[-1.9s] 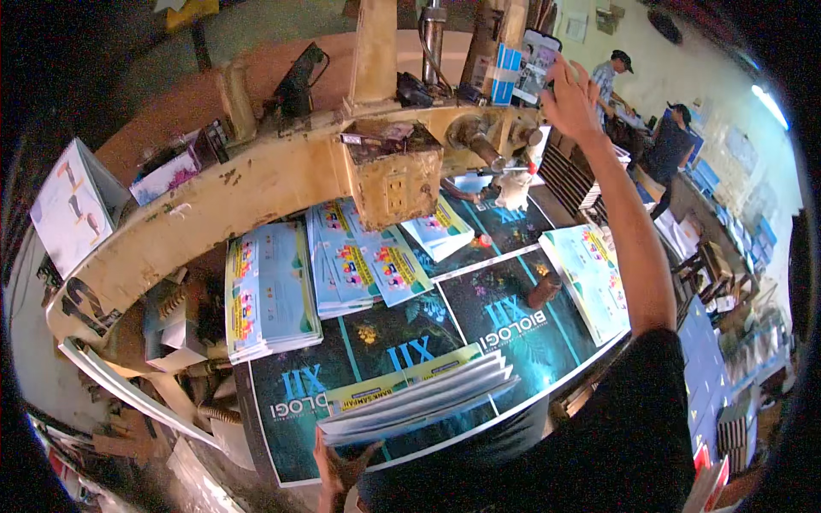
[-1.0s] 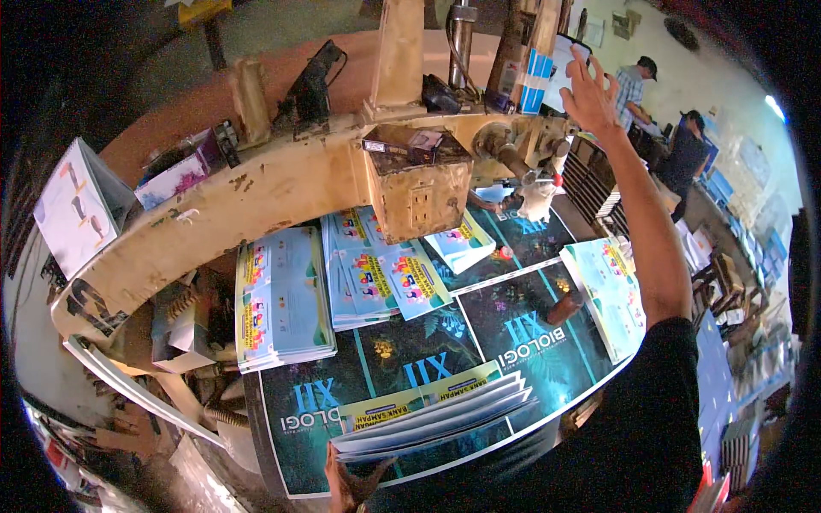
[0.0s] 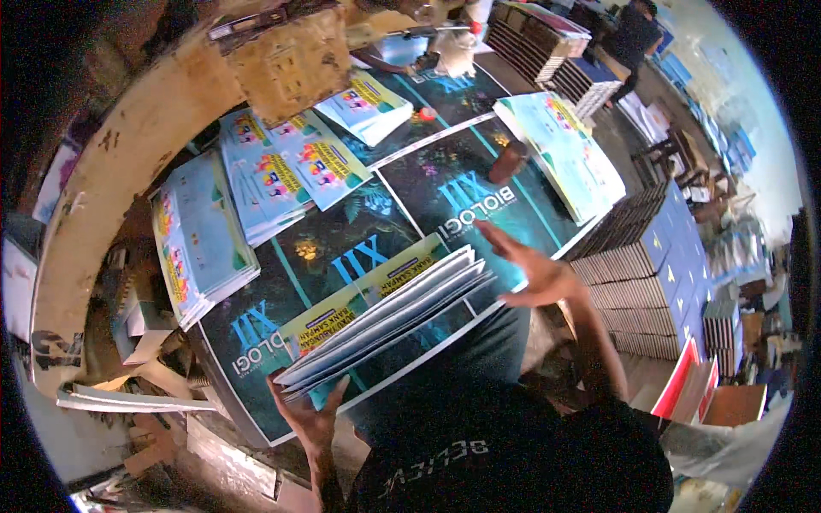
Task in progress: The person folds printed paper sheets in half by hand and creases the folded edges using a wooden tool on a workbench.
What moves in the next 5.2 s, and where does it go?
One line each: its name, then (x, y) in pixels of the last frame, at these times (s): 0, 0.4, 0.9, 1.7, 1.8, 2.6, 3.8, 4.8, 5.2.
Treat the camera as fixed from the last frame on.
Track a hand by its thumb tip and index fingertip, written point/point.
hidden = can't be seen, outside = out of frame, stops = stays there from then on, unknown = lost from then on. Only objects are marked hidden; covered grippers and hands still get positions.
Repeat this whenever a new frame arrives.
thick stack of blue printed sheets: (378, 314) (378, 324) (362, 303) (375, 301) (374, 300) (440, 204) (562, 157) stops
thin set of printed sheets with white backs: hidden hidden hidden (395, 335) (394, 334) (350, 358) (378, 289) (374, 320) (377, 314)
left hand: (336, 383)/(285, 365) (338, 381)/(313, 364) (296, 365)/(265, 323) (320, 360)/(318, 329) (318, 356)/(315, 327) (319, 406)/(293, 383) (391, 410)/(382, 404) (309, 375)/(272, 349) (305, 366)/(286, 359)
right hand: (501, 299)/(483, 224) (454, 318)/(450, 273) (449, 275)/(430, 248) (429, 268)/(429, 260) (428, 267)/(428, 258) (540, 201)/(548, 190) (408, 202)/(423, 188) (463, 276)/(465, 244) (470, 275)/(467, 265)

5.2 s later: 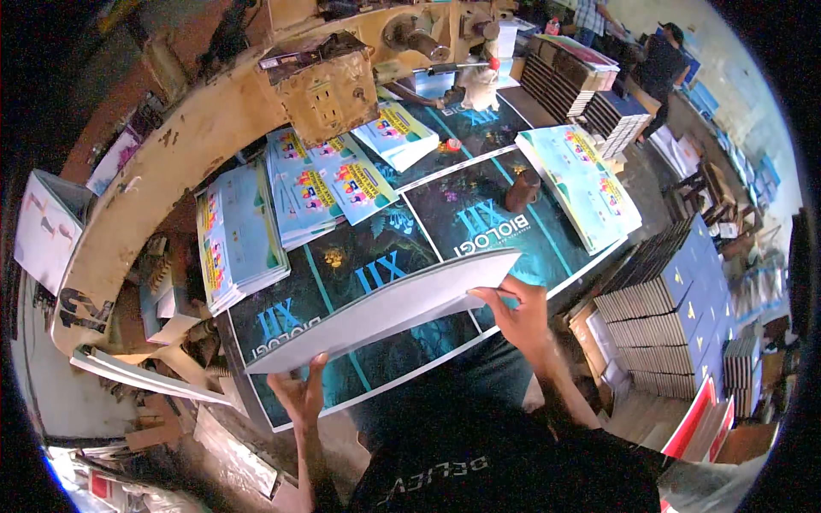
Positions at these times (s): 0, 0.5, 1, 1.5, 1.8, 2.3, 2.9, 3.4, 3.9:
thin set of printed sheets with white backs: (389, 314) (387, 318) (387, 322) (389, 329) (405, 337) (402, 342) (406, 339) stops
left hand: (318, 353)/(301, 346) (311, 366)/(292, 355) (299, 378)/(286, 367) (296, 381)/(287, 376) (321, 378)/(317, 380) (340, 395)/(315, 374) (360, 427)/(338, 379) (344, 411)/(333, 382) (334, 395)/(326, 381)
right hand: (478, 287)/(476, 278) (484, 302)/(491, 283) (495, 299)/(500, 282) (496, 300)/(499, 291) (486, 297)/(487, 295) (481, 305)/(484, 304) (485, 301)/(489, 295) (501, 336)/(471, 322) (488, 342)/(474, 315)

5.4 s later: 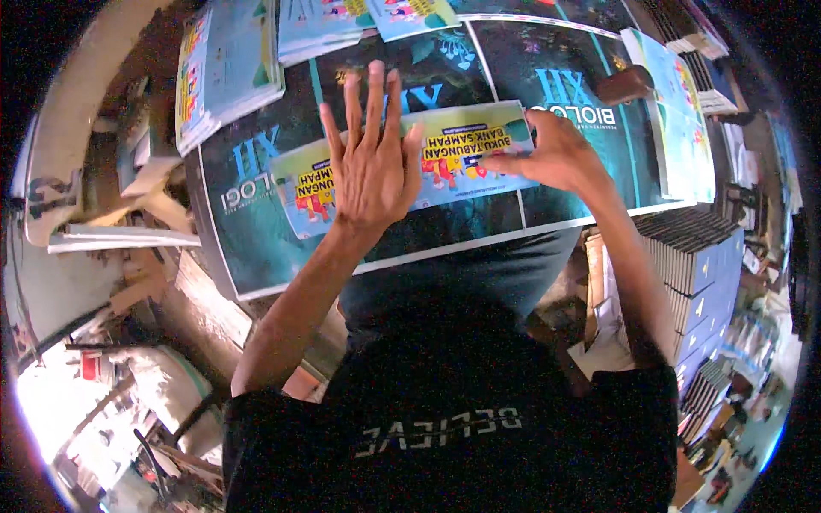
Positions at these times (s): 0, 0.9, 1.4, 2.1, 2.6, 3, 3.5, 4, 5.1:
thin set of printed sheets with white backs: (408, 168) (405, 165) (403, 152) (411, 153) (417, 150) (419, 147) (423, 139) (417, 136) (378, 158)
brown wooden creasing tool: (625, 86) (611, 131) (444, 195) (496, 193) (523, 183) (555, 184) (512, 190) (398, 205) (359, 208)
left hand: (421, 126)/(400, 75) (397, 113)/(371, 75) (425, 124)/(391, 78) (465, 115)/(439, 75) (502, 118)/(487, 72) (510, 121)/(492, 72) (517, 118)/(494, 70) (534, 131)/(489, 75) (396, 131)/(379, 87)
right hand: (489, 167)/(517, 125) (678, 49)/(652, 126) (402, 141)/(449, 199) (490, 111)/(513, 190) (518, 115)/(540, 191) (581, 116)/(580, 185) (507, 115)/(536, 207) (366, 159)/(399, 175) (309, 164)/(323, 140)

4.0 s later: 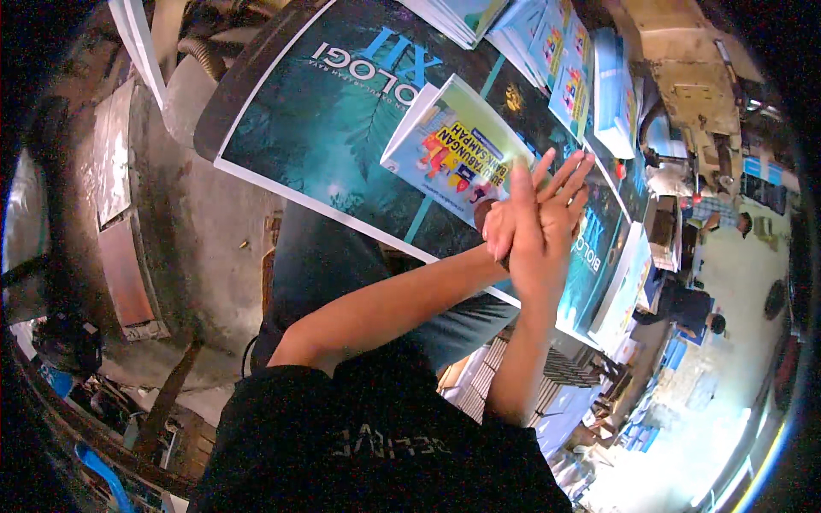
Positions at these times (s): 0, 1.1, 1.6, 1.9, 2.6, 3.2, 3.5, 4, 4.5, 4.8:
thin set of printed sheets with white backs: (494, 177) (487, 171) (493, 179) (492, 175) (504, 174) (507, 192) (526, 198) (492, 216) (475, 205) (479, 204)
brown wooden creasing tool: (495, 223) (464, 197) (419, 179) (450, 172) (622, 260) (611, 246) (607, 244) (602, 239) (607, 246) (607, 246)
left hand: (579, 245)/(587, 193) (532, 173)/(553, 139) (553, 180)/(548, 141) (554, 173)/(550, 134) (543, 155)/(550, 123) (535, 188)/(538, 160) (511, 229)/(532, 196) (448, 245)/(478, 191) (417, 253)/(504, 164) (459, 235)/(494, 167)
right hand: (533, 178)/(514, 204) (498, 132)/(484, 119) (419, 99)/(420, 173) (509, 84)/(471, 161) (660, 227)/(613, 266) (635, 222)/(616, 235) (602, 217)/(602, 222) (595, 212)/(602, 221) (745, 215)/(765, 229) (756, 193)/(771, 206)

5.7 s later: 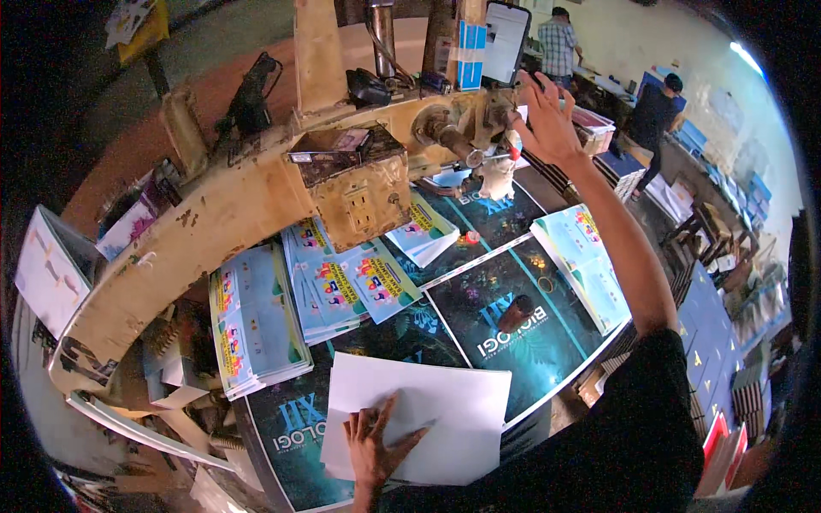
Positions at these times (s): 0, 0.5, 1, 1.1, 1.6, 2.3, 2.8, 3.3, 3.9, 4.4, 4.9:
right hand: (516, 115)/(523, 87) (501, 108)/(509, 82) (507, 114)/(515, 83) (505, 112)/(511, 84) (525, 239)/(529, 224) (514, 47)/(521, 26) (518, 50)/(526, 32) (520, 92)/(527, 68) (512, 99)/(521, 70) (519, 71)/(527, 49) (516, 49)/(522, 30)

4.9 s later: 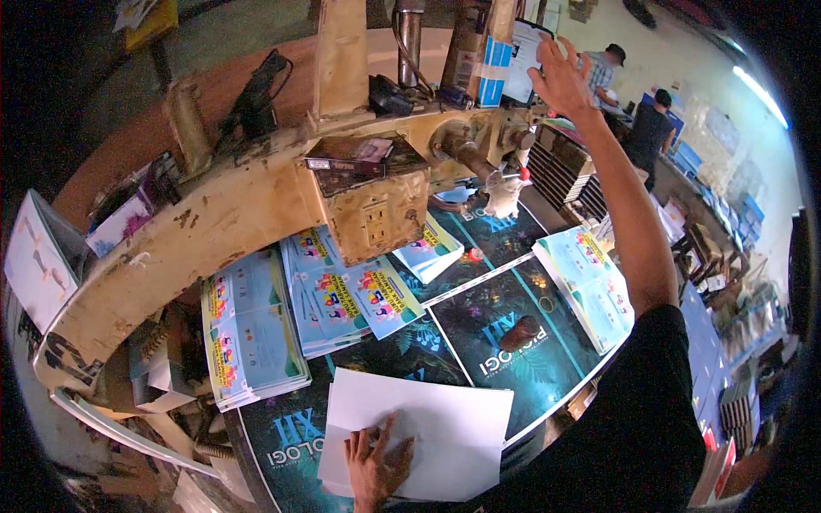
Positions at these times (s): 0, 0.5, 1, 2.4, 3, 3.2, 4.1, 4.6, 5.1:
right hand: (532, 68)/(540, 49) (539, 73)/(546, 51) (539, 117)/(538, 87) (519, 60)/(523, 35) (547, 70)/(549, 55) (544, 68)/(545, 52) (542, 115)/(539, 84) (544, 127)/(540, 93) (541, 140)/(540, 109)

